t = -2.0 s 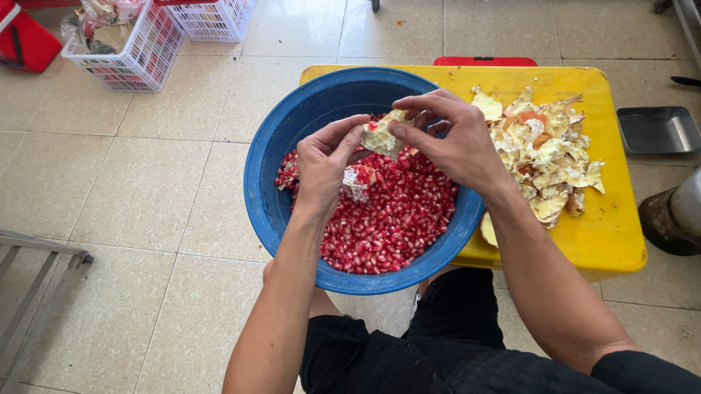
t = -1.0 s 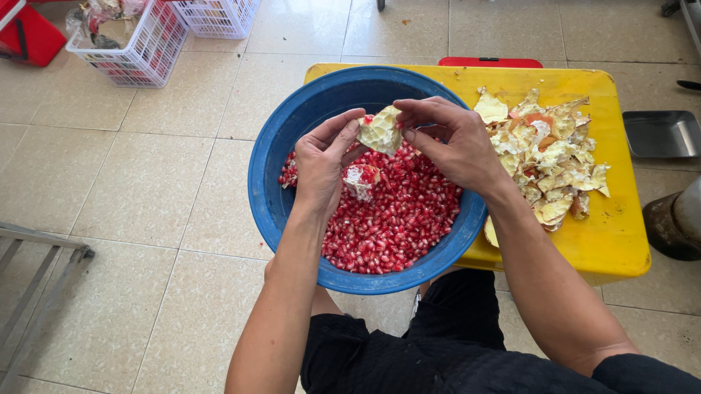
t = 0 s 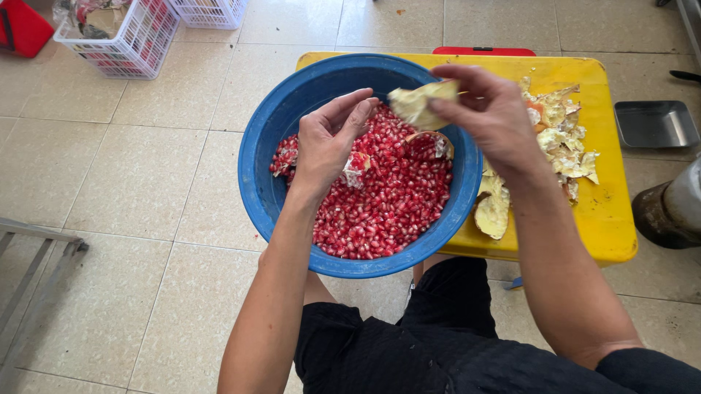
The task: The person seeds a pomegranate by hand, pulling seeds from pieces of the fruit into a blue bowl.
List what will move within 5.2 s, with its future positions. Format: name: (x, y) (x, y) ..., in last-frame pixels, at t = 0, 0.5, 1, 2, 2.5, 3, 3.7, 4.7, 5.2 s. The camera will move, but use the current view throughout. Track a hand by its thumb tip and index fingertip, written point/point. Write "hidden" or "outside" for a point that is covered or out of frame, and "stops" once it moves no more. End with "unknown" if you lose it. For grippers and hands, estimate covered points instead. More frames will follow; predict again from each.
blue plastic bowl: (360, 165) (360, 165) (377, 166) (368, 171) stops
pomegranate chunk with red seeds: (355, 167) (366, 163) (341, 146) (353, 165) (347, 159) (356, 171) (350, 188) (388, 193) (375, 186)
left hand: (366, 106)/(370, 90) (378, 177)/(357, 146) (353, 158)/(327, 128) (375, 147)/(374, 142) (362, 131)/(369, 133) (378, 143)/(380, 142) (380, 174)/(382, 164) (403, 193)/(399, 186) (400, 179)/(400, 161)
right hand: (436, 108)/(435, 78) (481, 99)/(479, 82) (435, 117)/(444, 116) (376, 133)/(373, 129) (372, 131)/(370, 127) (381, 127)/(380, 138) (399, 167)/(401, 158) (520, 148)/(528, 131) (412, 174)/(410, 164)

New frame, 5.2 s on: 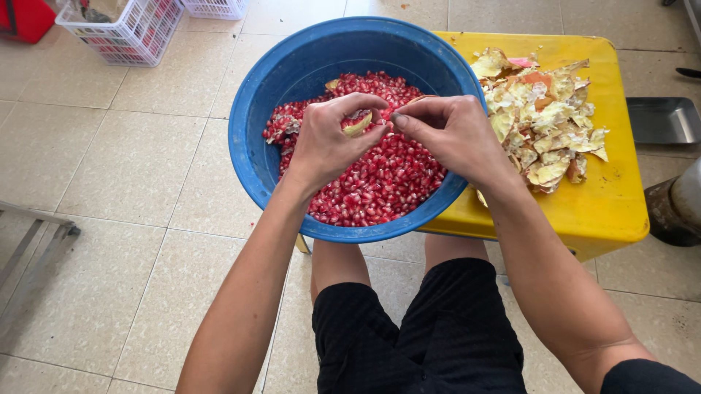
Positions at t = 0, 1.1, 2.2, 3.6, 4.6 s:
pomegranate chunk with red seeds: (358, 123) (355, 132) (353, 134) (349, 133) (344, 129)
left hand: (386, 125)/(386, 105) (372, 135)/(368, 119) (371, 143)/(370, 134) (364, 136)/(362, 129) (363, 128)/(357, 125)
right hand: (400, 121)/(398, 113) (440, 146)/(428, 138) (387, 130)/(386, 121) (388, 160)/(393, 145) (392, 151)/(387, 148)

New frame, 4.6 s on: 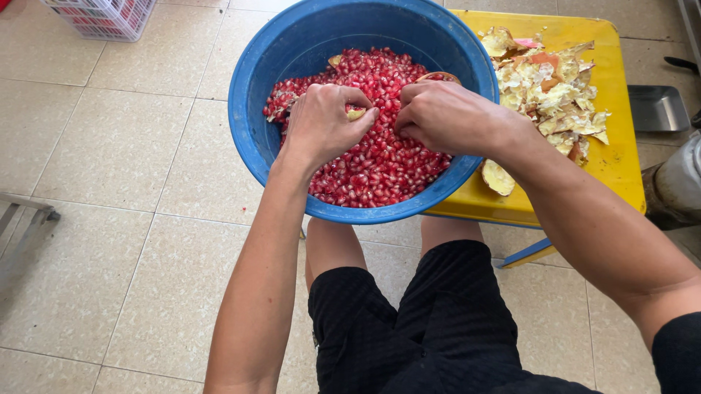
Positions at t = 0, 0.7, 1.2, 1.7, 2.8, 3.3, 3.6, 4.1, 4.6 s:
pomegranate chunk with red seeds: (355, 112) (360, 119) (360, 117) (363, 112) (352, 113) (363, 78) (366, 67) (360, 82) (376, 94)
small white membrane scrap: hidden hidden hidden hidden hidden hidden hidden (362, 73) (385, 79)
left hand: (375, 111)/(368, 107) (379, 120)/(373, 113) (379, 120)/(372, 113) (397, 119)/(387, 107) (389, 106)/(370, 107) (372, 79)/(375, 37) (380, 88)/(362, 46) (377, 98)/(363, 61) (378, 105)/(382, 75)
right hand: (403, 136)/(398, 132) (424, 128)/(409, 127) (411, 142)/(410, 129) (398, 103)/(403, 93) (551, 70)/(566, 60) (419, 86)/(411, 70) (395, 60)/(381, 54) (380, 83)/(381, 66) (399, 62)/(397, 75)

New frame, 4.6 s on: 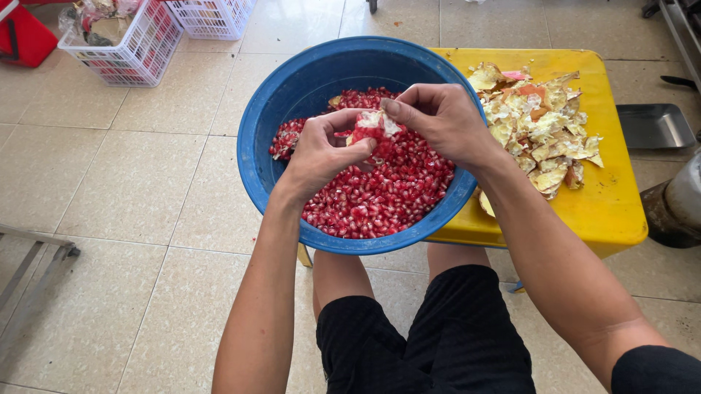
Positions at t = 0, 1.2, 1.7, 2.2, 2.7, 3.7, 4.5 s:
pomegranate chunk with red seeds: (370, 134) (351, 141) (400, 166) (379, 133) (369, 117) (377, 139) (364, 130)
small white membrane scrap: (378, 120) (470, 90) hidden hidden hidden hidden hidden
left hand: (373, 144)/(376, 116) (352, 119)/(359, 117) (393, 178)/(384, 146) (371, 132)/(375, 110) (374, 130)/(364, 95) (378, 147)/(379, 126) (374, 141)/(367, 124)
right hand: (389, 106)/(389, 116) (479, 74)/(480, 84) (419, 140)/(414, 129) (404, 134)/(396, 127) (386, 117)/(381, 119) (391, 111)/(380, 114) (387, 123)/(383, 110)

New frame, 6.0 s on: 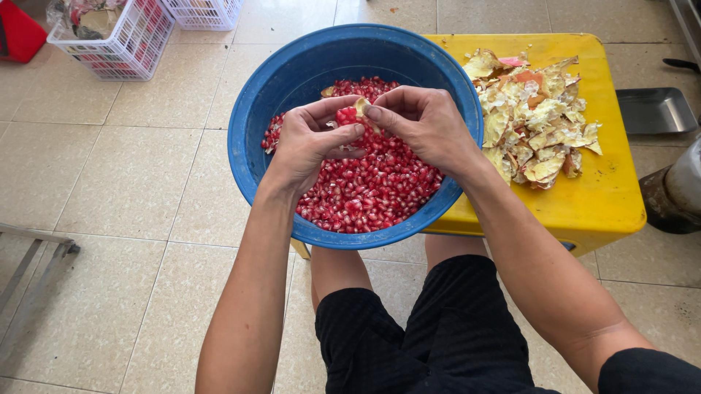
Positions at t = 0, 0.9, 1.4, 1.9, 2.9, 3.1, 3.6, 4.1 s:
pomegranate chunk with red seeds: (355, 115) (365, 115) (363, 123) (367, 124) (370, 122) (375, 124) (363, 126) (364, 124)
left hand: (358, 126)/(359, 99) (359, 123)/(356, 95) (360, 124)/(360, 97) (361, 130)/(361, 97) (366, 134)/(365, 98) (370, 137)/(371, 98) (374, 133)/(365, 99) (372, 130)/(368, 96)
right hand: (370, 111)/(369, 110) (381, 106)/(378, 90) (374, 112)/(371, 110) (385, 96)/(374, 113) (381, 109)/(375, 118) (385, 104)/(377, 122) (378, 112)/(370, 125) (376, 117)/(369, 128)

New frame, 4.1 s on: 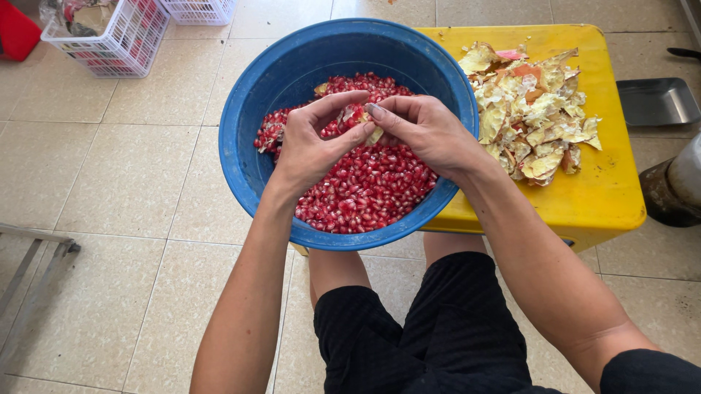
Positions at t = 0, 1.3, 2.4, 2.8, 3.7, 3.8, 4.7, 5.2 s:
pomegranate chunk with red seeds: (360, 121) (361, 130) (340, 119) (342, 149) (335, 154) (336, 153) (312, 150) (310, 147)
left hand: (369, 128)/(365, 93) (364, 130)/(371, 100) (342, 109)/(329, 79) (345, 120)/(358, 122) (361, 141)/(361, 136) (359, 139)/(363, 130) (328, 109)/(344, 120) (325, 105)/(341, 111)
right hand: (373, 115)/(365, 126) (375, 118)/(366, 128) (392, 153)/(386, 144) (381, 172)/(379, 161) (364, 131)/(362, 123) (362, 134)/(361, 125) (355, 114)/(357, 106) (342, 94)/(339, 99)

